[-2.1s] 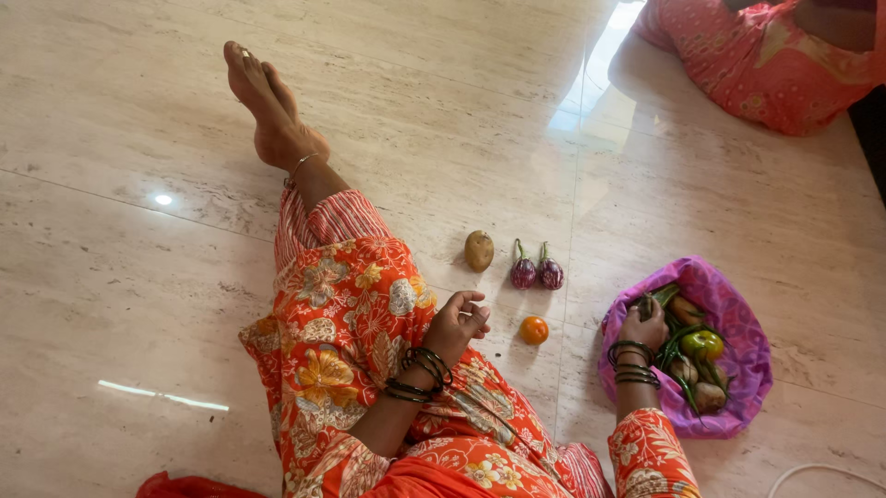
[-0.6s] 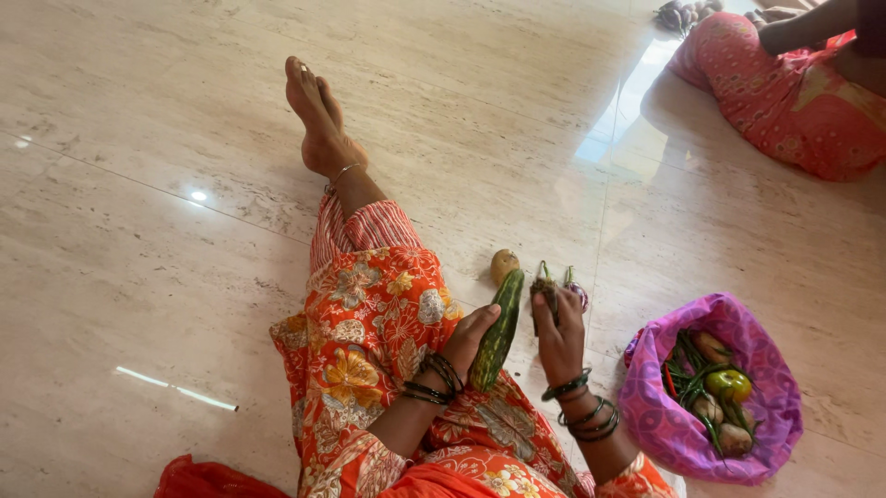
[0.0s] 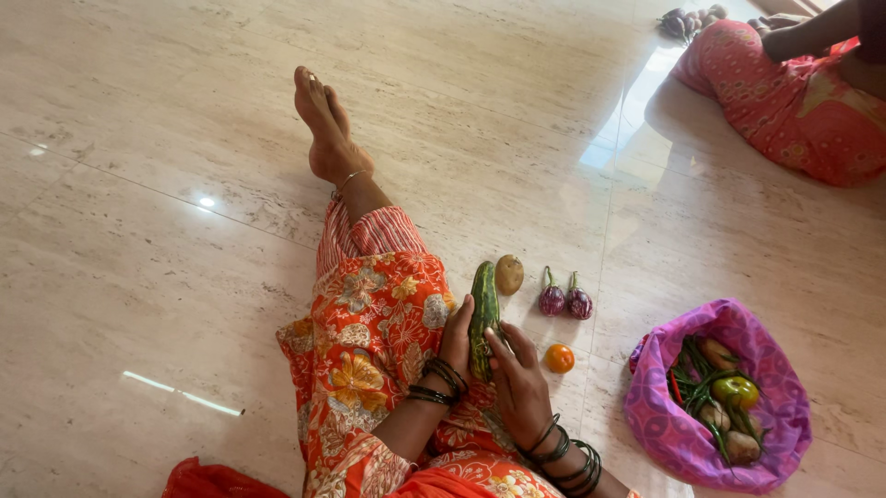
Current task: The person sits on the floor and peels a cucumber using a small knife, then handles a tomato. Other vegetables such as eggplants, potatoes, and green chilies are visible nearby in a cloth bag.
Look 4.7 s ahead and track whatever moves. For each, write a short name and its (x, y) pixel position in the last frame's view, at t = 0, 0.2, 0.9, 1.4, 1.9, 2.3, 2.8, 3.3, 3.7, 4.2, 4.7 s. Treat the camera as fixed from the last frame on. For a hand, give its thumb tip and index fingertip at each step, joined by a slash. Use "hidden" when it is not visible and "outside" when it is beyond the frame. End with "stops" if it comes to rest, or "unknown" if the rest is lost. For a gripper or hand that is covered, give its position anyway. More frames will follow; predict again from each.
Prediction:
green striped cucumber: (483, 318) (486, 320) (484, 316) (487, 326) (489, 330) (488, 317) (498, 338) (486, 315) (493, 311) (491, 319) (486, 309)
small dark checked cloth: (498, 339) (497, 334) (490, 347) (490, 316) (493, 314) (487, 357) (520, 281) (488, 355) (487, 333) (494, 297) (484, 354)
left hand: (466, 295)/(487, 305) (469, 296)/(491, 301) (460, 299)/(481, 308) (470, 298)/(496, 307) (480, 303)/(497, 309) (466, 296)/(488, 293) (492, 309)/(508, 310) (465, 301)/(481, 292) (472, 298)/(493, 308) (473, 303)/(495, 305) (462, 298)/(489, 298)
right hand: (494, 359)/(489, 328) (499, 347)/(491, 323) (494, 368)/(482, 344) (499, 325)/(491, 310) (503, 323)/(495, 305) (499, 378)/(483, 356) (526, 292)/(520, 278) (500, 375)/(486, 356) (501, 345)/(489, 329) (506, 308)/(496, 293) (498, 374)/(483, 353)

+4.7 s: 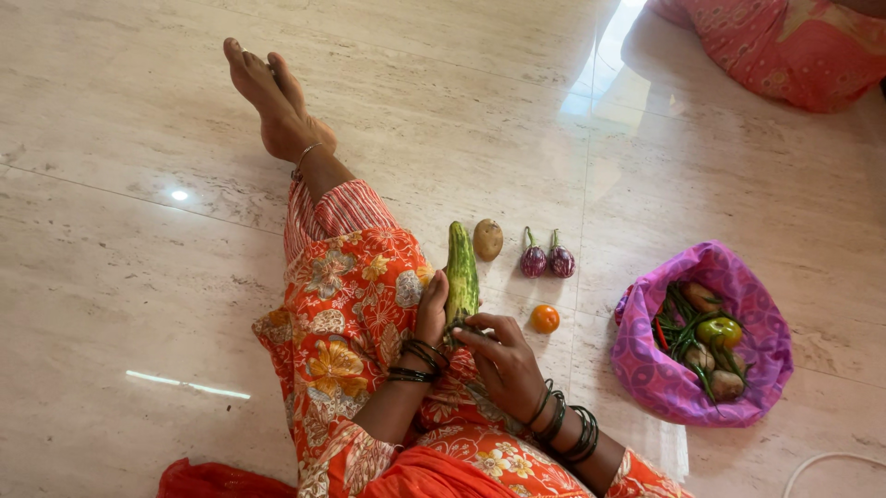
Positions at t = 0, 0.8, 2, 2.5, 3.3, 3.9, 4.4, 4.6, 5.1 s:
green striped cucumber: (461, 281) (461, 287) (466, 294) (463, 286) (478, 302) (471, 283) (480, 302) (466, 289) (462, 284)
small dark checked cloth: (458, 331) (467, 287) (478, 265) (456, 332) (505, 259) (466, 313) (507, 264) (475, 297) (460, 330)
left hand: (435, 272)/(464, 268) (445, 275)/(465, 276) (461, 279)/(475, 282) (439, 263)/(472, 267) (469, 286)/(488, 286) (444, 273)/(476, 275) (470, 286)/(489, 283) (446, 275)/(470, 279) (438, 268)/(467, 271)
right hand: (475, 349)/(458, 329) (479, 298)/(468, 281) (486, 273)/(479, 258) (468, 350)/(455, 334) (508, 269)/(503, 256) (475, 328)/(466, 312) (511, 273)/(508, 259) (483, 308)/(477, 292) (473, 344)/(464, 327)

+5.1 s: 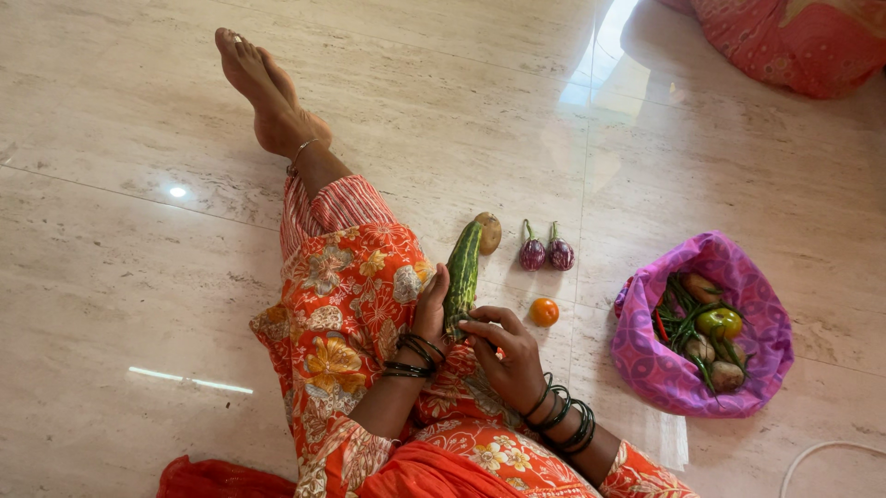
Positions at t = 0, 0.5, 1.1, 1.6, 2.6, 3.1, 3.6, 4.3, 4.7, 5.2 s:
green striped cucumber: (461, 279) (474, 289) (471, 292) (461, 285) (465, 286) (477, 296) (470, 294) (480, 294) (485, 306) (462, 284)
small dark checked cloth: (460, 326) (481, 287) (483, 279) (457, 332) (464, 330) (481, 301) (478, 297) (482, 295) (508, 268) (465, 320)
left hand: (437, 264)/(466, 267) (465, 276)/(485, 272) (460, 276)/(480, 274) (441, 268)/(464, 275) (444, 267)/(468, 271) (460, 274)/(483, 283) (450, 272)/(477, 282) (466, 277)/(489, 280) (482, 289)/(497, 281) (439, 268)/(464, 264)
right hand: (473, 340)/(463, 323) (490, 296)/(485, 282) (490, 293)/(486, 275) (470, 350)/(460, 331) (476, 346)/(465, 327) (490, 311)/(485, 296) (483, 312)/(479, 295) (490, 306)/(485, 291) (515, 278)/(513, 263) (473, 337)/(465, 320)

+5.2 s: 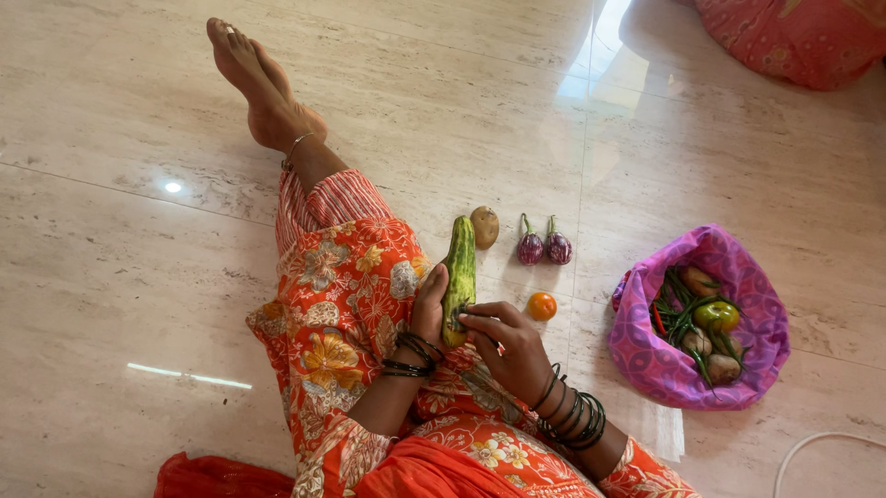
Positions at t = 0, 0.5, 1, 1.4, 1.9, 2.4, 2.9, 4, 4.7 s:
green striped cucumber: (460, 279) (476, 296) (469, 293) (458, 278) (470, 288) (472, 298) (466, 300) (431, 307) (486, 312)
small dark checked cloth: (462, 317) (493, 279) (483, 284) (458, 328) (478, 291) (491, 264) (478, 312) (501, 321) hidden
left hand: (436, 264)/(461, 259) (469, 279)/(486, 270) (458, 273)/(479, 269) (435, 264)/(464, 266) (459, 270)/(480, 266) (467, 282)/(483, 270) (449, 283)/(480, 273) (411, 283)/(460, 274) (482, 285)/(502, 285)
right hand: (471, 334)/(463, 317) (501, 289)/(498, 274) (490, 294)/(485, 278) (471, 349)/(461, 329) (486, 304)/(480, 289) (497, 277)/(494, 261) (487, 328)/(481, 314) (502, 337)/(504, 300) (475, 413)/(471, 408)

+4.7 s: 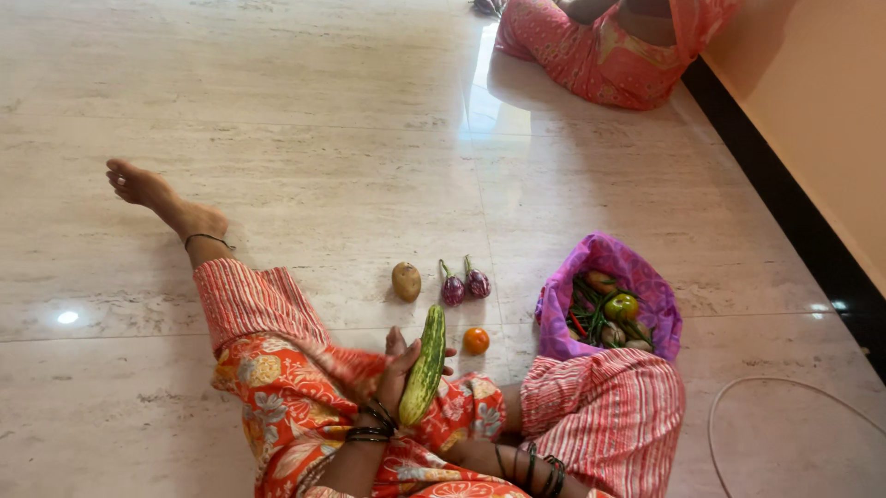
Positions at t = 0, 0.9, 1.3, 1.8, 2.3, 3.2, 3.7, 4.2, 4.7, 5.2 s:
green striped cucumber: (425, 367) (457, 390) (463, 393) (465, 392) (463, 382) (460, 384) (458, 388) (452, 385) (440, 376) (444, 378)
small dark checked cloth: hidden (504, 375) (602, 311) hidden hidden hidden hidden (523, 308) (450, 368) (450, 352)
purple cloth bag of vegetables: (609, 306) (609, 306) (609, 306) (609, 306) (583, 278) (559, 262) (576, 266) stops
left hand: (414, 342)/(433, 337) (447, 364)/(469, 371) (455, 365)/(473, 375) (455, 363)/(477, 377) (454, 353)/(473, 365) (450, 356)/(466, 363) (450, 361)/(468, 373) (443, 362)/(454, 364) (428, 352)/(442, 352) (436, 358)/(451, 354)
right hand: (441, 469)/(437, 466) (509, 365)/(500, 357) (614, 290)/(600, 298) (689, 339)/(695, 344) (621, 320)/(617, 318) (521, 297)/(518, 286) (544, 291)/(542, 286) (504, 311)/(522, 294) (454, 380)/(447, 357) (457, 366)/(447, 349)

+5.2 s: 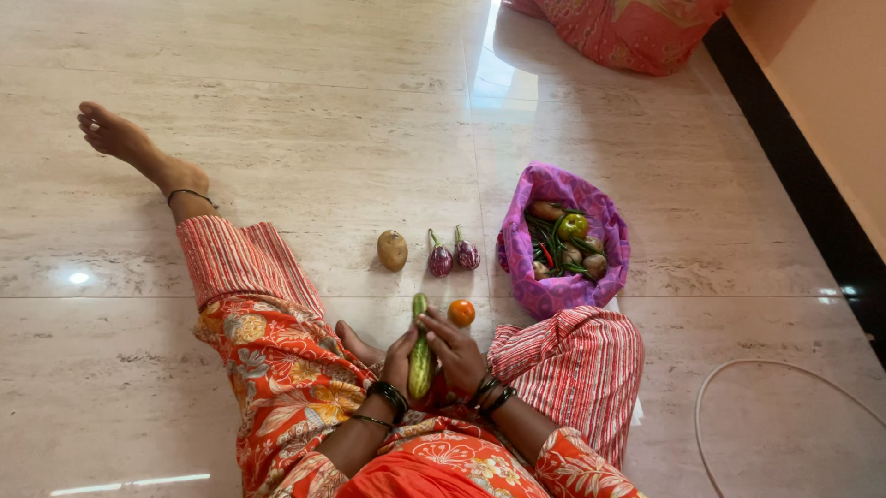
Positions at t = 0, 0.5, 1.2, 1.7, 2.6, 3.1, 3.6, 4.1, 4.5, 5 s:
green striped cucumber: (419, 349) (419, 348) (394, 331) (436, 353) (429, 345) (407, 329) (420, 337) (417, 335) (398, 325) (435, 346)
small dark checked cloth: (425, 322) (423, 321) (412, 354) (453, 311) (446, 316) (420, 340) (432, 329) (429, 322) (407, 349) (458, 304)
left hand: (412, 329)/(429, 325) (409, 324)/(427, 321) (372, 319)/(356, 319) (428, 331)/(445, 336) (424, 327)/(440, 332) (387, 316)/(408, 316) (406, 320)/(423, 319) (400, 320)/(419, 319) (378, 314)/(401, 314) (426, 330)/(443, 336)
right hand: (431, 337)/(423, 319) (431, 334)/(422, 315) (420, 367)/(405, 354) (457, 317)/(451, 304) (455, 322)/(445, 307) (432, 346)/(415, 333) (440, 334)/(429, 321) (440, 332)/(427, 314) (421, 360)/(403, 347) (462, 316)/(459, 296)

